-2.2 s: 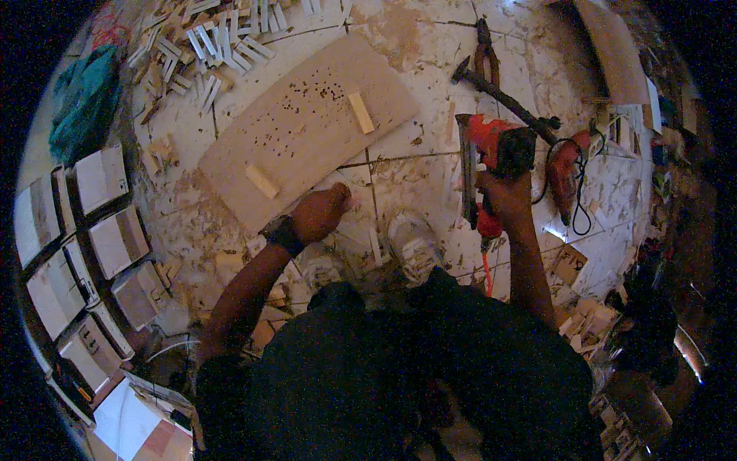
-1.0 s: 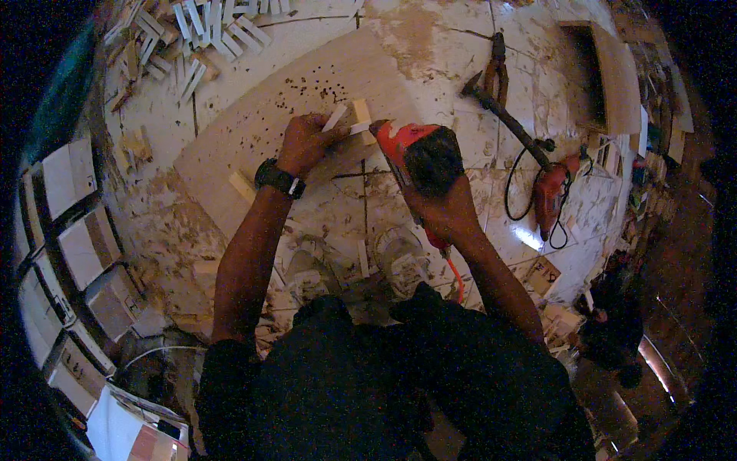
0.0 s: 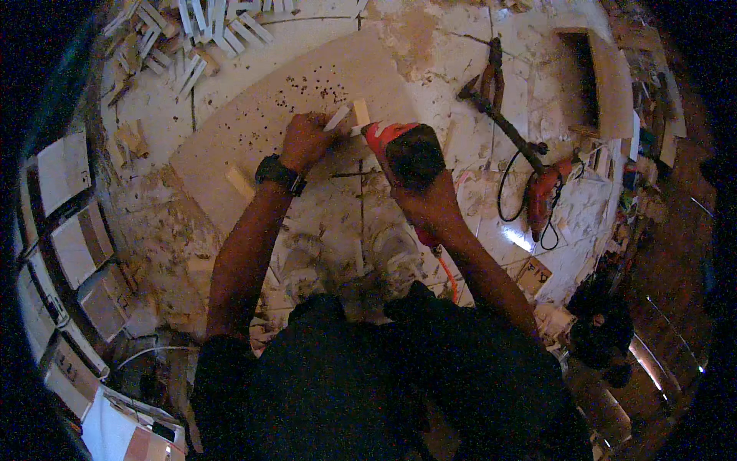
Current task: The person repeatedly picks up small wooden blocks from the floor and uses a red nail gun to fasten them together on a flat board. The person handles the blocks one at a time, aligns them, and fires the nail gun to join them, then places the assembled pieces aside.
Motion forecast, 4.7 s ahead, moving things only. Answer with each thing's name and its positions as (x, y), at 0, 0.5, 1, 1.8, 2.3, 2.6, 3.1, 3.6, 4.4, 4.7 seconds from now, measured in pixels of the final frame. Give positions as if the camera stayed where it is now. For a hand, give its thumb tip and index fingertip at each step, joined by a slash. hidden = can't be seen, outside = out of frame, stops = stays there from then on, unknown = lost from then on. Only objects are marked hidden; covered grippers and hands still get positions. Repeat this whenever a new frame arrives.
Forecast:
red nail gun: (405, 159) (473, 163) (426, 157) (394, 145) (485, 168) (485, 170) (500, 182) (503, 190) (463, 176) (443, 169)
small wooden block: (240, 182) (240, 182) (240, 182) (240, 182) (240, 182) (258, 193) (357, 120) (372, 122) stops
thin white strip: (337, 118) (323, 112) (353, 117) (346, 110) hidden hidden hidden hidden hidden hidden
left hand: (348, 130)/(335, 129) (327, 118)/(323, 114) (341, 124)/(334, 115) (347, 124)/(339, 122) (274, 35)/(275, 25) (244, 179)/(256, 161) (357, 127)/(339, 110) (347, 246)/(359, 241) (329, 150)/(329, 148) (330, 145)/(331, 134)
right hand: (393, 188)/(395, 163) (453, 181)/(461, 165) (410, 187)/(416, 166) (384, 175)/(389, 155) (466, 180)/(476, 169) (471, 184)/(480, 173) (482, 200)/(490, 191) (484, 208)/(493, 198) (445, 193)/(453, 178) (427, 195)/(432, 175)

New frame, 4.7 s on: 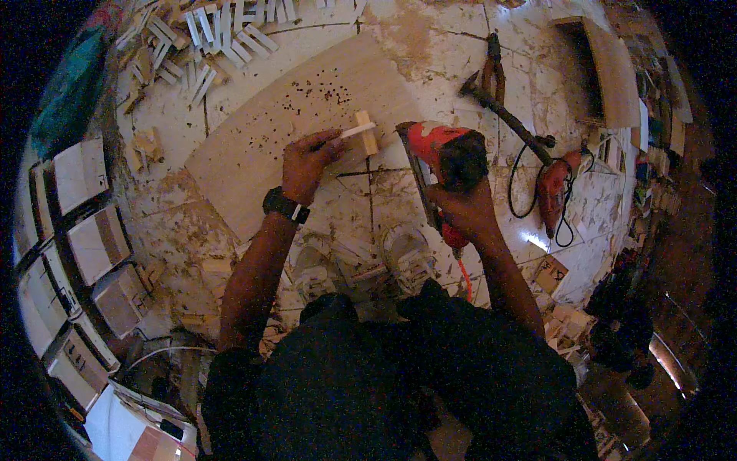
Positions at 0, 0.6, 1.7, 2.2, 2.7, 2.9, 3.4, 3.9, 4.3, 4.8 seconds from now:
red nail gun: (447, 161) (408, 153) (534, 190) (525, 197) (470, 169) (448, 161) (435, 150) (432, 149) (425, 151) (513, 179)
thin white strip: (356, 131) (348, 133) (365, 120) (365, 120) (365, 120) (365, 120) (365, 120) (365, 120) (365, 120) hidden
left hand: (337, 145)/(338, 135) (331, 152)/(336, 136) (366, 142)/(363, 126) (434, 200)/(440, 196) (368, 151)/(364, 146) (372, 145)/(365, 139) (367, 142)/(352, 143) (369, 140)/(360, 144) (370, 137)/(351, 143) (269, 49)/(272, 44)
right hand: (432, 188)/(437, 169) (398, 183)/(400, 162) (513, 198)/(524, 188) (507, 209)/(514, 203) (455, 194)/(462, 176) (435, 183)/(440, 166) (425, 181)/(428, 158) (421, 178)/(424, 166) (418, 179)/(421, 160) (494, 192)/(503, 186)

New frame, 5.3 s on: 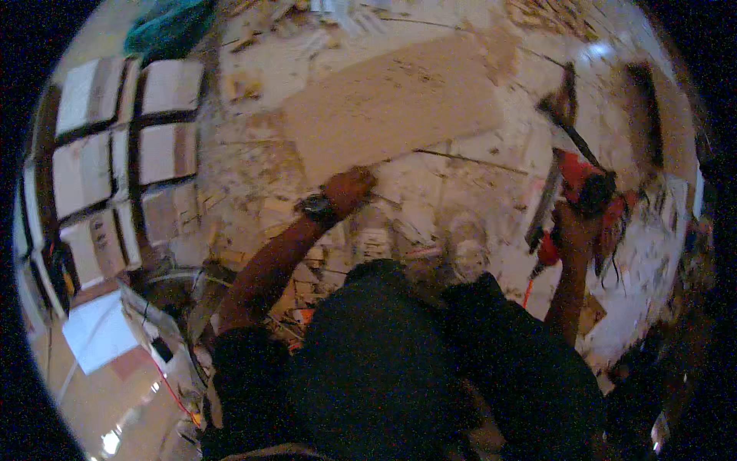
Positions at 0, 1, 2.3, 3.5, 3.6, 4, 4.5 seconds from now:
red nail gun: (576, 196) (563, 197) (511, 158) (540, 157) (553, 164) (543, 180) (533, 169)
left hand: (370, 194)/(372, 183) (451, 122)/(428, 100) (424, 121)/(429, 108) (433, 115)/(436, 102) (433, 114)/(434, 98) (415, 221)/(419, 215) (437, 133)/(435, 124)
right hand: (560, 204)/(568, 199) (549, 206)/(558, 199) (496, 178)/(503, 165) (522, 163)/(531, 152) (535, 174)/(544, 164) (528, 189)/(535, 184) (516, 185)/(523, 175)

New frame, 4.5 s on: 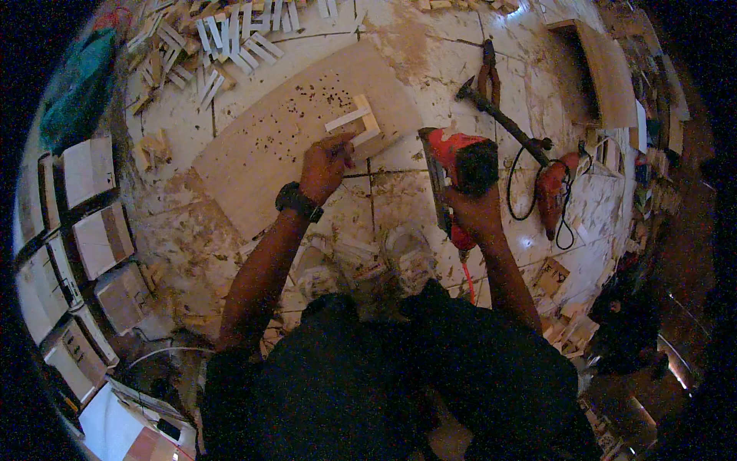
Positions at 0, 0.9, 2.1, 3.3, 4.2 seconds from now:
red nail gun: (462, 169) (421, 147) (492, 167) (489, 172) (489, 178)
small wooden block: hidden hidden hidden (352, 142) (355, 124)
left hand: (354, 153)/(350, 143) (346, 133)/(323, 115) (247, 78)/(235, 62) (339, 130)/(329, 130) (346, 229)/(347, 218)
right hand: (446, 192)/(452, 177) (407, 178)/(412, 155) (477, 177)/(487, 153) (476, 184)/(486, 170) (474, 194)/(479, 179)

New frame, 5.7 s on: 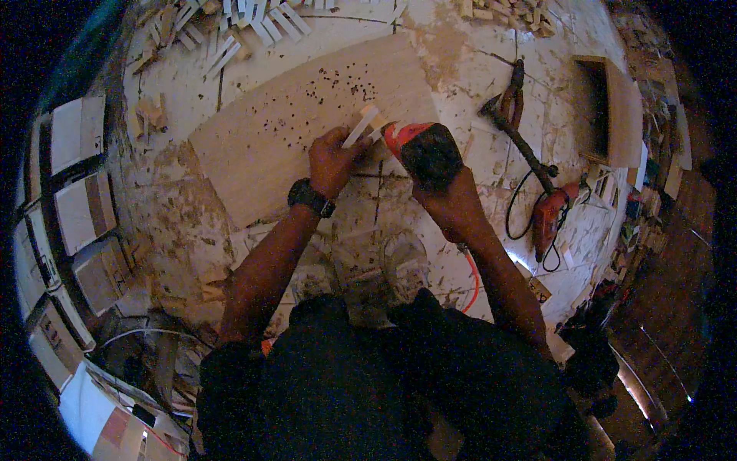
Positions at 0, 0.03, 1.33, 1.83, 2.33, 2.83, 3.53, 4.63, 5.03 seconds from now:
red nail gun: (424, 156) (422, 152) (413, 139) (471, 161) (490, 178) (481, 174) (508, 194) (466, 170) (424, 153)
thin white strip: (359, 128) (359, 124) (366, 127) (366, 114) hidden hidden hidden hidden hidden
left hand: (367, 140)/(356, 135) (367, 139)/(356, 134) (359, 134)/(359, 141) (356, 130)/(349, 126) (235, 188)/(227, 172) (231, 271)/(224, 262) (375, 128)/(353, 104) (360, 134)/(357, 133) (359, 130)/(353, 128)
right hand: (412, 182)/(415, 164) (411, 181)/(414, 162) (411, 172)/(408, 152) (457, 176)/(463, 159) (475, 195)/(484, 181) (468, 193)/(474, 179) (490, 205)/(500, 179) (451, 196)/(457, 178) (413, 183)/(418, 166)

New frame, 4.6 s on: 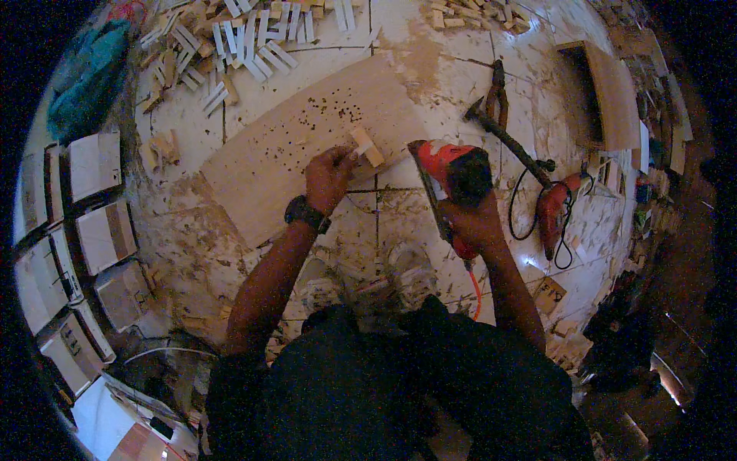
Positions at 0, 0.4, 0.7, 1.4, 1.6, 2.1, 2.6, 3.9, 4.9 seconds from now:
red nail gun: (454, 177) (409, 166) (399, 163) (458, 180) (468, 189) (471, 195) (460, 194) (413, 169) (498, 196)
thin white strip: hidden hidden hidden hidden hidden hidden (356, 170) (363, 153) hidden
left hand: (353, 157)/(352, 157) (352, 153)/(349, 152) (353, 154)/(351, 153) (345, 178)/(337, 163) (353, 256)/(356, 248) (359, 265)/(359, 256) (351, 179)/(347, 165) (356, 158)/(335, 137) (245, 74)/(240, 64)
right hand: (442, 205)/(446, 187) (402, 196)/(406, 180) (390, 192)/(398, 177) (446, 198)/(451, 178) (455, 213)/(461, 197) (457, 209)/(465, 188) (448, 219)/(454, 198) (407, 200)/(407, 180) (481, 200)/(488, 193)

